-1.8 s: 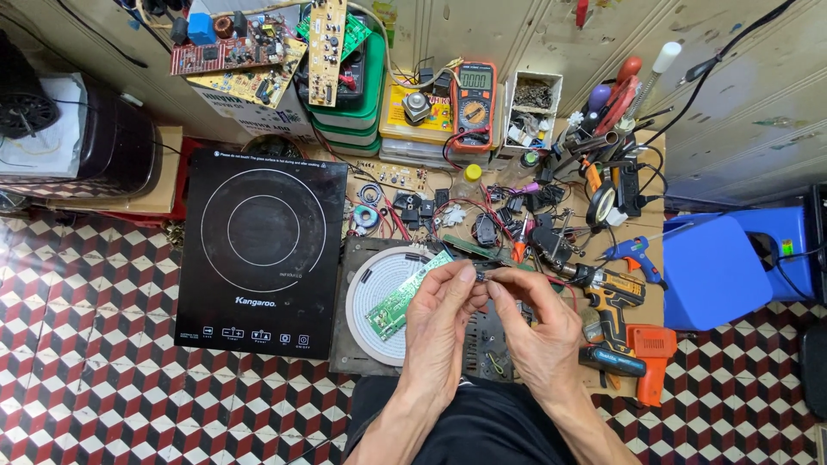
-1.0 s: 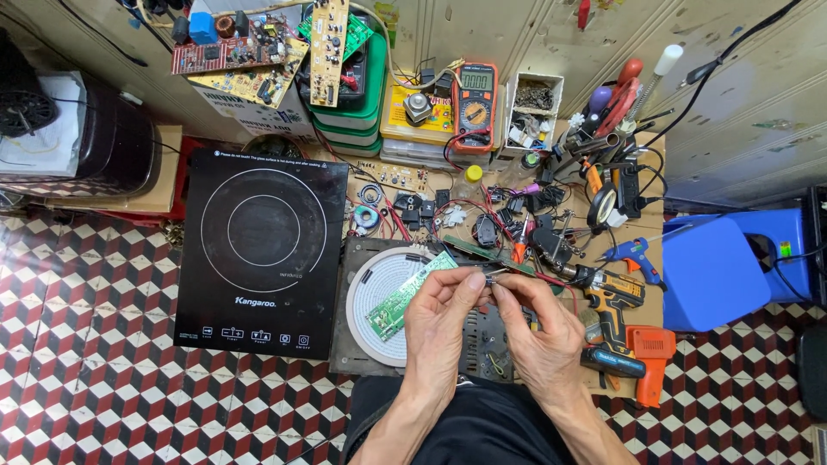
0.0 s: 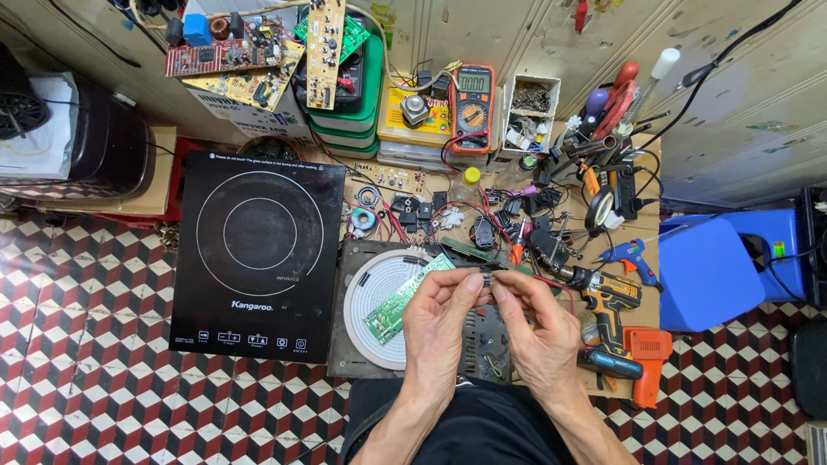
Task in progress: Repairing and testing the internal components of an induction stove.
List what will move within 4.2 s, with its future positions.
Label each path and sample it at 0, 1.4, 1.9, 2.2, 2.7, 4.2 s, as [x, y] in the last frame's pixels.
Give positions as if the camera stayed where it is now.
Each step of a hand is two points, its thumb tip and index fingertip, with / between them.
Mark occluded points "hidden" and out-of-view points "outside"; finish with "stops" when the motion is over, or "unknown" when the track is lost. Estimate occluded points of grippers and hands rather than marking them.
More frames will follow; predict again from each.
small dark capacitor: [487, 279] [489, 289] [458, 333] [477, 341] hidden hidden
red multimeter probe: hidden hidden hidden hidden [543, 335] [654, 300]
left hand: [474, 281]/[477, 275] [478, 291]/[483, 283] [448, 334]/[452, 328] [466, 339]/[469, 334] [407, 309]/[420, 313] [439, 318]/[448, 309]
right hand: [498, 293]/[502, 274] [502, 293]/[493, 288] [470, 334]/[469, 336] [490, 336]/[484, 340] [559, 336]/[544, 333] [629, 318]/[616, 319]

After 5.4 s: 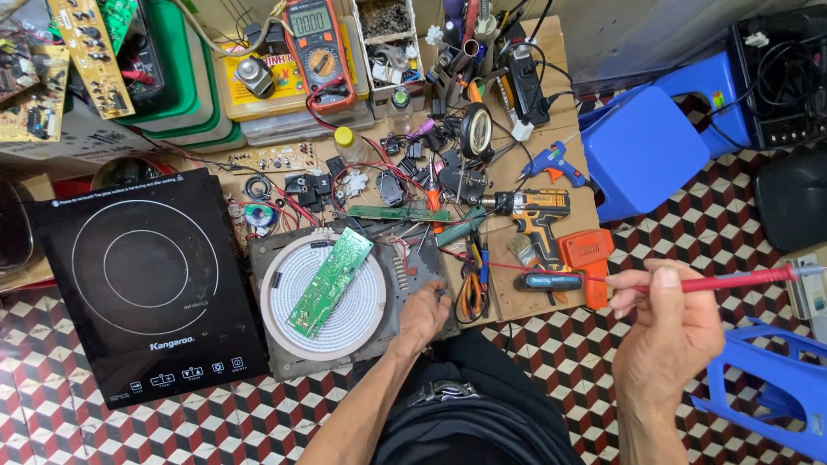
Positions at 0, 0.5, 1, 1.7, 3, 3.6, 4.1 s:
red multimeter probe: [724, 280] [671, 271] [540, 248] [566, 158] [440, 232] [447, 222] [405, 176]
black multimeter probe: hidden [464, 268] [526, 264] [582, 214] [428, 226] [437, 226] [399, 203]
left hand: [447, 298]/[442, 288] [461, 252]/[463, 257] [512, 230]/[535, 237] [454, 272]/[455, 302] [316, 59]/[316, 74] [299, 74]/[287, 78] [329, 190]/[321, 167]
right hand: [667, 273]/[647, 266] [634, 281]/[615, 268] [539, 274]/[534, 268] [576, 191]/[538, 183] [443, 247]/[439, 249] [447, 239]/[442, 239] [410, 201]/[405, 218]

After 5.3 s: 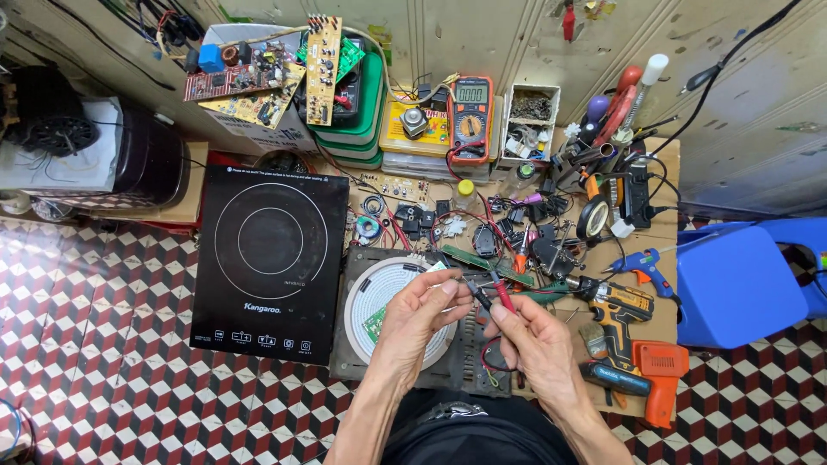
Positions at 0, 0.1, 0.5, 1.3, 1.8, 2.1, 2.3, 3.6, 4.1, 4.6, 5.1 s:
small dark capacitor: [459, 279] [455, 279] [447, 281] [444, 285] [453, 294] [456, 298] [458, 299] [471, 296] [475, 299] stops
red multimeter probe: [503, 294] [499, 294] [488, 299] [524, 320] [496, 339] [490, 336] [491, 338] [498, 329] stops
black multimeter probe: [482, 298] [477, 298] [465, 300] [465, 322] [434, 308] [438, 312] [439, 317] [452, 311] [456, 314] stops
left hand: [449, 283]/[458, 275] [444, 284]/[457, 276] [434, 284]/[450, 279] [455, 295]/[452, 276] [458, 303]/[455, 283] [462, 305]/[460, 285] [462, 306]/[463, 286] [471, 301]/[471, 283] [475, 305]/[478, 288] stops
right hand: [500, 311]/[489, 311] [494, 309]/[483, 309] [480, 312]/[470, 310] [511, 320]/[513, 294] [490, 305]/[478, 289] [485, 304]/[474, 293] [487, 302]/[475, 293] [495, 298]/[484, 290] [496, 303]/[485, 295] stops

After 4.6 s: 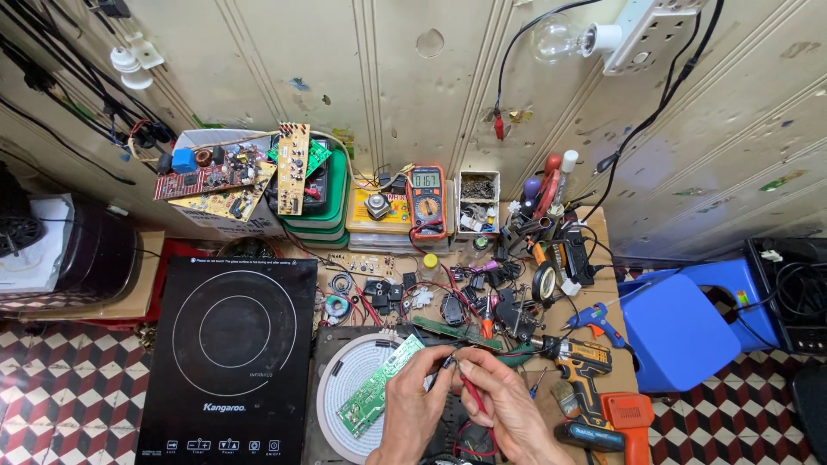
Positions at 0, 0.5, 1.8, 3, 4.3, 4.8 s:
small dark capacitor: [448, 360] [449, 359] [445, 363] [445, 362] [444, 375] [403, 401]
red multimeter probe: [473, 393] [473, 392] [469, 395] [470, 396] [496, 396] [495, 388]
black multimeter probe: [434, 378] [434, 378] [430, 374] [431, 373] [432, 394] [395, 419]
left hand: [450, 368]/[446, 351] [451, 366]/[447, 349] [447, 370]/[447, 351] [447, 369]/[446, 352] [450, 382]/[446, 367] [414, 407]/[412, 396]
right hand: [470, 364]/[457, 356] [471, 363]/[458, 356] [467, 365]/[456, 358] [465, 365]/[456, 358] [472, 373]/[464, 364] [470, 397]/[469, 377]

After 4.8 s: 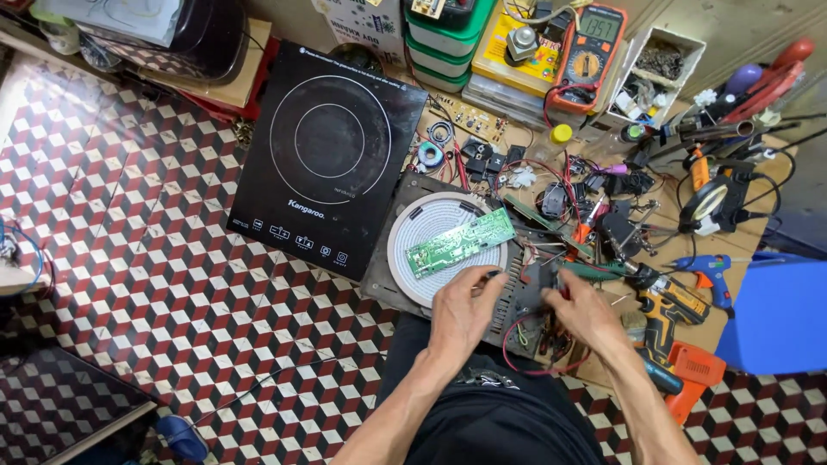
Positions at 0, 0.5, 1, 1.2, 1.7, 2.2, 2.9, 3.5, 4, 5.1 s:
small dark capacitor: [492, 274] [511, 294] hidden hidden hidden hidden hidden hidden hidden hidden
red multimeter probe: [563, 300] [589, 298] stops
long green and tan circuit board: [459, 243] [459, 243] [463, 247] [468, 251] [472, 249] [477, 261] stops
left hand: [504, 284]/[501, 273] [504, 299]/[513, 280] [429, 258]/[427, 244] [431, 257]/[433, 248] [433, 265]/[444, 252] [434, 277]/[443, 238] [437, 281]/[442, 243] stops
right hand: [544, 298]/[547, 279] [523, 290]/[519, 286] [491, 313]/[479, 313] [473, 290]/[468, 292] [475, 254]/[459, 268] [474, 278]/[468, 283] [469, 281]/[471, 294] [470, 282]/[469, 298] [468, 277]/[468, 296] [462, 280]/[465, 292]

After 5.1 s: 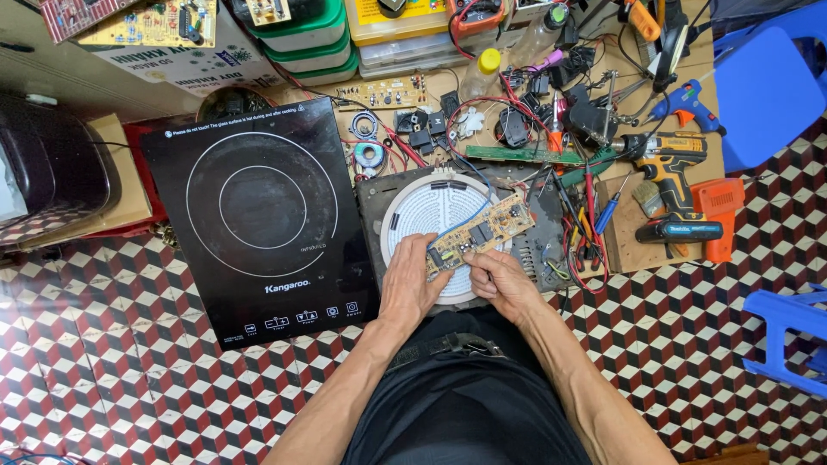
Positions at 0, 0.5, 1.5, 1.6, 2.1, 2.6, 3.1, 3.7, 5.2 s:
left hand: [448, 276]/[433, 237] [450, 276]/[435, 237] [453, 265]/[442, 240] [453, 255]/[449, 244] [458, 253]/[455, 244] [455, 250]/[453, 244] [455, 252]/[454, 244] [455, 251]/[452, 244] [435, 251]/[442, 245]
right hand: [470, 255]/[479, 266] [476, 251]/[484, 266] [478, 251]/[480, 267] [477, 251]/[473, 265] [479, 252]/[471, 263] [478, 254]/[469, 261] [483, 251]/[482, 269] [485, 249]/[477, 257] [493, 246]/[486, 252]

